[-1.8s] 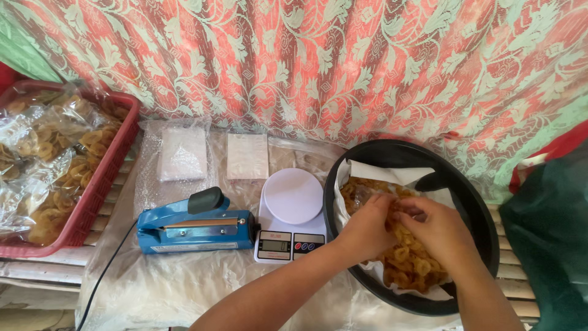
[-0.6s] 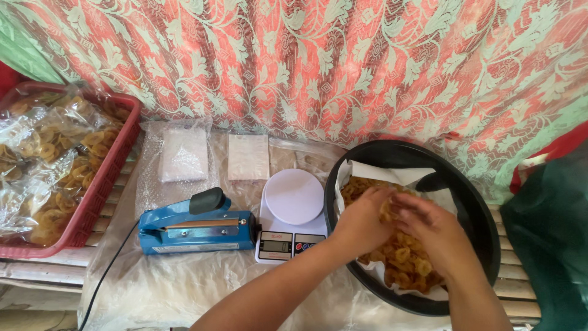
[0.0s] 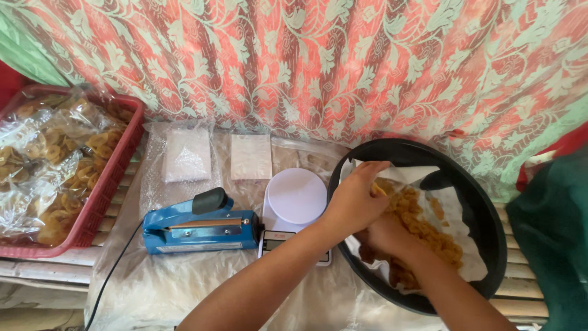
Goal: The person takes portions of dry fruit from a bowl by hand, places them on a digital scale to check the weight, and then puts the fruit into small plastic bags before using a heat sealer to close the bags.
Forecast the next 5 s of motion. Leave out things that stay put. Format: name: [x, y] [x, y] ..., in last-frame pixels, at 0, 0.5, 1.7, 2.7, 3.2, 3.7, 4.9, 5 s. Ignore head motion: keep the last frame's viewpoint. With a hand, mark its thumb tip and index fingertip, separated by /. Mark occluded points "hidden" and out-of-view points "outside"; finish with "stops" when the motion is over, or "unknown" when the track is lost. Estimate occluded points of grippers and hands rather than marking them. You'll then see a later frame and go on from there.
small clear plastic bag of dried fruit: [379, 190] [382, 189] [396, 203] [312, 183] [303, 189] [280, 190] [287, 185] [286, 186]
left hand: [383, 195]/[387, 161] [383, 194]/[388, 160] [392, 218]/[404, 189] [299, 174]/[300, 172] [289, 206]/[297, 194] [264, 239]/[278, 220] [280, 218]/[288, 199] [276, 221]/[282, 203]
right hand: [354, 226]/[351, 211] [375, 236]/[373, 206] [414, 204]/[411, 187] [329, 179]/[331, 173] [318, 205]/[324, 202] [419, 206]/[421, 191] [301, 202]/[297, 193] [301, 206]/[299, 200]

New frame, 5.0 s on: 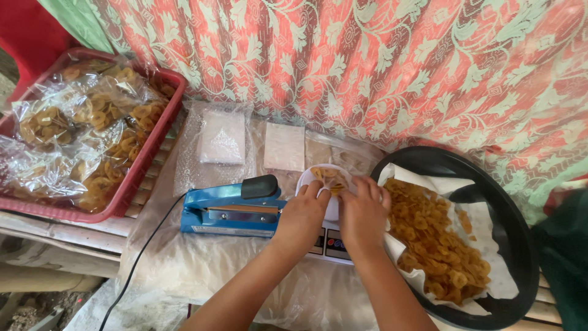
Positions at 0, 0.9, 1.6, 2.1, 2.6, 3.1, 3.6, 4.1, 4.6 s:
small clear plastic bag of dried fruit: [330, 179] [334, 180] [351, 213] [372, 236] [341, 227] [341, 236] [335, 241] [342, 241] [332, 247]
left hand: [315, 213]/[324, 195] [313, 219]/[327, 203] [337, 205]/[332, 196] [347, 227]/[340, 222] [329, 215]/[317, 184] [330, 223]/[336, 220] [312, 222]/[325, 229] [324, 236]/[328, 237] [307, 228]/[318, 234]
right hand: [343, 201]/[341, 195] [412, 220]/[407, 202] [376, 205]/[383, 203] [396, 244]/[403, 231] [385, 229]/[391, 191] [362, 224]/[361, 220] [363, 226]/[356, 222] [371, 224]/[363, 221] [375, 230]/[358, 219]

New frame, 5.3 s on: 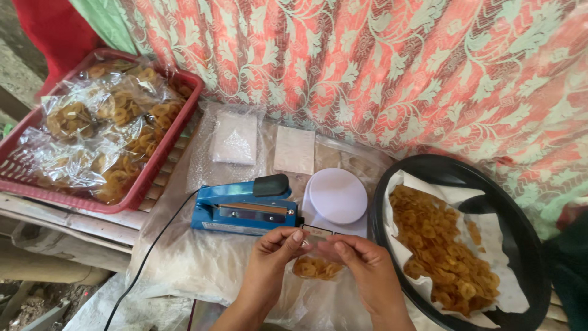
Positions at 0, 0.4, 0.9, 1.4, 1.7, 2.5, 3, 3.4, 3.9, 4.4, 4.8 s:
small clear plastic bag of dried fruit: [318, 258] [322, 201] [230, 210] [238, 207] [236, 194] [242, 187] [246, 187] [243, 181] [245, 183] stops
left hand: [297, 236]/[305, 234] [235, 230]/[248, 229] [226, 220]/[236, 215] [240, 215]/[249, 217] [238, 215]/[246, 215] [240, 215]/[249, 216] [242, 216]/[250, 216] [243, 217]/[253, 221] [241, 226]/[245, 227] [253, 220]/[261, 229] [256, 218]/[264, 225]
right hand: [339, 246]/[330, 240] [338, 185]/[332, 182] [265, 217]/[255, 208] [275, 225]/[264, 217] [277, 223]/[268, 213] [268, 202]/[259, 187] [276, 211]/[267, 196] stops

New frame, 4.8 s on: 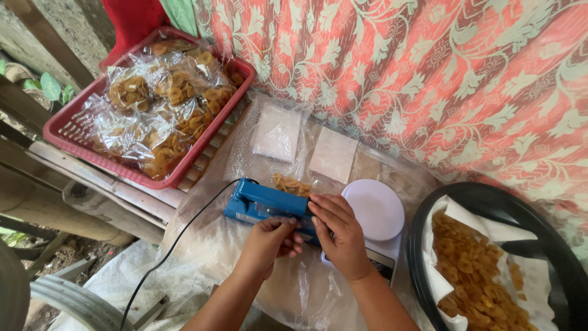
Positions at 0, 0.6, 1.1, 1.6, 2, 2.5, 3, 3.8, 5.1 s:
small clear plastic bag of dried fruit: [291, 188] [290, 214] [288, 187] [292, 189] [295, 186] [296, 187] [297, 187] [294, 186] [306, 292]
left hand: [291, 219]/[297, 228] [292, 214]/[298, 222] [296, 218]/[302, 226] [297, 217]/[303, 227] [291, 214]/[298, 224] [291, 216]/[296, 225] [291, 216]/[297, 224] [291, 215]/[296, 226] [290, 273]/[300, 267]
right hand: [314, 216]/[310, 202] [310, 211]/[303, 193] [316, 213]/[306, 195] [317, 221]/[309, 204] [313, 216]/[311, 204] [311, 213]/[311, 204] [312, 214]/[310, 205] [314, 214]/[311, 200] [310, 286]/[302, 271]

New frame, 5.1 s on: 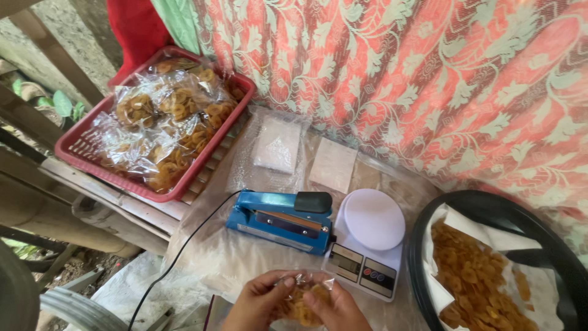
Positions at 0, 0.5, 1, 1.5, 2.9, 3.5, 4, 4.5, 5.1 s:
small clear plastic bag of dried fruit: [303, 299] [133, 109] [180, 106] [180, 106] [180, 106] hidden hidden hidden hidden
small clear plastic bag: hidden hidden hidden hidden hidden [392, 261] [416, 286] [502, 259] [502, 252]
left hand: [288, 281]/[298, 275] [153, 126]/[119, 105] [238, 228]/[241, 216] [330, 309]/[342, 300] [332, 287]/[341, 280] [366, 259]/[376, 263] [416, 299]/[406, 293] [486, 258]/[488, 246] [488, 255]/[507, 241]
right hand: [309, 294]/[301, 279] [315, 303]/[312, 282] [486, 272]/[478, 255] [339, 198]/[335, 192] [332, 191]/[333, 191] [432, 266]/[427, 261] [427, 287]/[439, 278] [503, 323]/[525, 301] [501, 322]/[511, 295]

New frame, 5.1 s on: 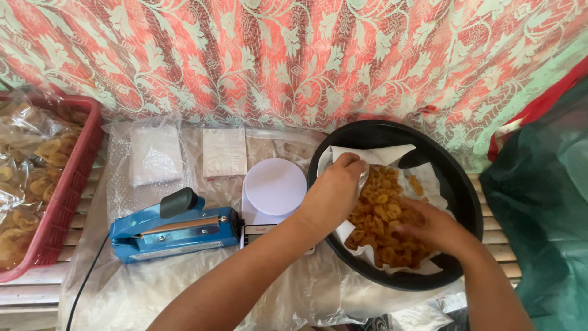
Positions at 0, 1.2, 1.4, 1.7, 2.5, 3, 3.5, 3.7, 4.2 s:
small clear plastic bag: [362, 177] [384, 189] [376, 218] [371, 214] [384, 207] [385, 202] [376, 212] [380, 215] [381, 210]
handful of dried fruit chips: hidden hidden [393, 233] [398, 225] [404, 205] [416, 195] [383, 210] stops
left hand: [353, 183]/[362, 165] [369, 209]/[393, 198] [367, 227]/[375, 224] [374, 227]/[378, 221] [377, 211]/[378, 215] [377, 220]/[381, 204] stops
right hand: [397, 228]/[402, 202] [384, 250]/[390, 206] [390, 245]/[395, 216] [405, 238]/[404, 208] [400, 215]/[403, 188] [410, 204]/[422, 178] [391, 224]/[390, 196] [391, 227]/[387, 202] [393, 223]/[389, 203]

